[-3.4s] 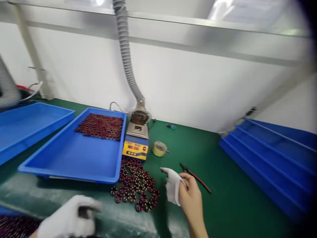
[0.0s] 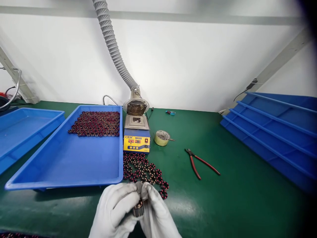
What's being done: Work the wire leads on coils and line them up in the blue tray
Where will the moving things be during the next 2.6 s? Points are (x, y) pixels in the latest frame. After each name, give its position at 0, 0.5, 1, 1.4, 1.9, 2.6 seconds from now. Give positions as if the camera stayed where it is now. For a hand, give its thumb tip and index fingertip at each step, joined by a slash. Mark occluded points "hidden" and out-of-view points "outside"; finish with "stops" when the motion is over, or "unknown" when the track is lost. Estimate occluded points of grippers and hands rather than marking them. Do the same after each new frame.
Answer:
steel cylindrical jig: (138, 211) (135, 207) (136, 204) (137, 202) (139, 200) (139, 204)
red wire-wound ring coil: (139, 204) (136, 200) (135, 200) (135, 200) (138, 193) (138, 197)
left hand: (138, 219)/(137, 197) (134, 214)/(135, 193) (138, 209)/(138, 202) (141, 207)/(133, 191) (140, 209)/(133, 184) (128, 190)/(122, 180)
right hand: (149, 186)/(143, 193) (136, 199)/(132, 190) (136, 206)/(133, 189) (140, 203)/(135, 188) (145, 192)/(132, 187) (143, 198)/(137, 190)

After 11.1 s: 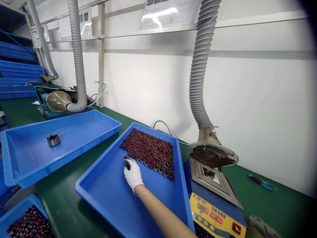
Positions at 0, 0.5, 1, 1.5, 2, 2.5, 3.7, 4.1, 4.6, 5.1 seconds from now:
red wire-wound ring coil: (127, 162) (122, 155) hidden hidden hidden hidden hidden hidden hidden hidden
right hand: (126, 167)/(124, 160) (116, 161)/(119, 153) outside outside unknown

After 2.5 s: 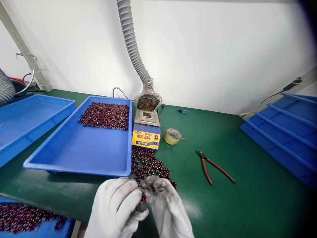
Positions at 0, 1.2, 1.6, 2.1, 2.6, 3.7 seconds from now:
steel cylindrical jig: (142, 206) (143, 198) (144, 199) (147, 199) (147, 205) hidden
red wire-wound ring coil: (143, 198) (140, 195) (141, 195) (146, 193) (146, 198) (143, 202)
left hand: (142, 210)/(140, 193) (148, 198)/(140, 187) (146, 194)/(139, 186) (148, 209)/(146, 187) unknown
right hand: (164, 196)/(158, 184) (149, 197)/(143, 184) (150, 196)/(144, 184) (152, 195)/(143, 185) (153, 202)/(146, 188) (141, 207)/(144, 209)

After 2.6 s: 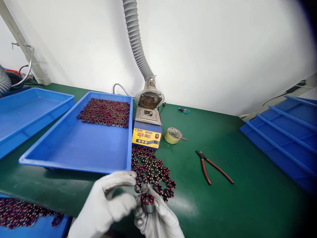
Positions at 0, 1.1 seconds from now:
right hand: (155, 203)/(147, 188) (142, 207)/(145, 210)

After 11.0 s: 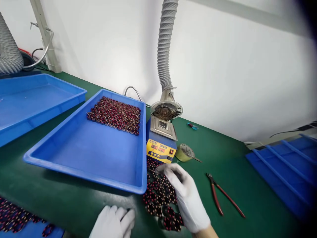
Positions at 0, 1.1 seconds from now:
right hand: (163, 171)/(161, 175) outside/(166, 225)

